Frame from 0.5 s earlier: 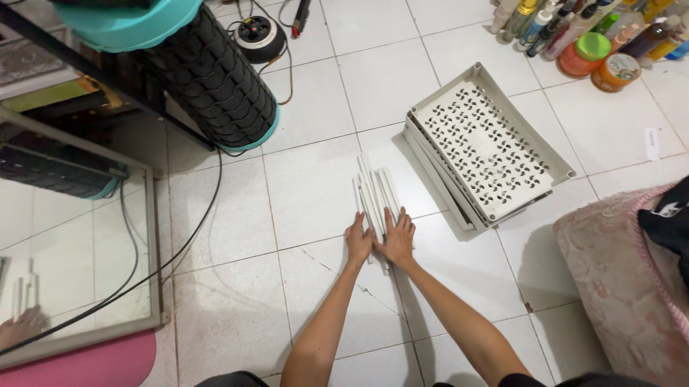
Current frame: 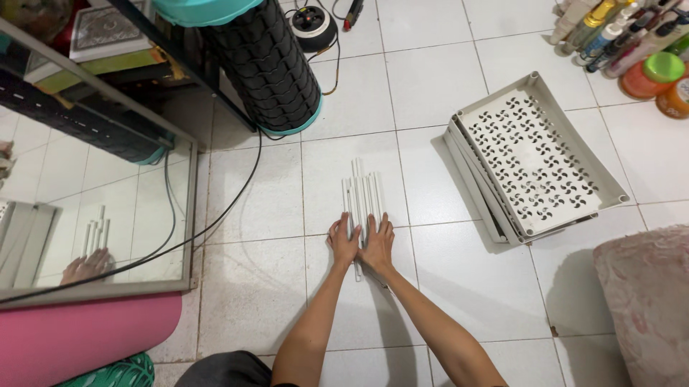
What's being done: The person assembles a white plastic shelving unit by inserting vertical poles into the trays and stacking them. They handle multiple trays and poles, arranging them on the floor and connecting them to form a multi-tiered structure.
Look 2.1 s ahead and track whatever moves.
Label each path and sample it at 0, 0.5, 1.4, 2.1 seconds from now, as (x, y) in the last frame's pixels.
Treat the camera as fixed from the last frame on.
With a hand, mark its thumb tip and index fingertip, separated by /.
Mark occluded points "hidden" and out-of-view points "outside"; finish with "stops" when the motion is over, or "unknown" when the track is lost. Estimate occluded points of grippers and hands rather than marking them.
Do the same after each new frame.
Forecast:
bunch of white plastic poles: (363, 209) (360, 207) (354, 197) (351, 197)
left hand: (360, 227)/(345, 213) (350, 227)/(343, 215) (361, 239)/(339, 215) (352, 242)/(334, 219)
right hand: (353, 245)/(373, 214) (354, 267)/(360, 232) (361, 249)/(374, 217) (359, 251)/(371, 214)

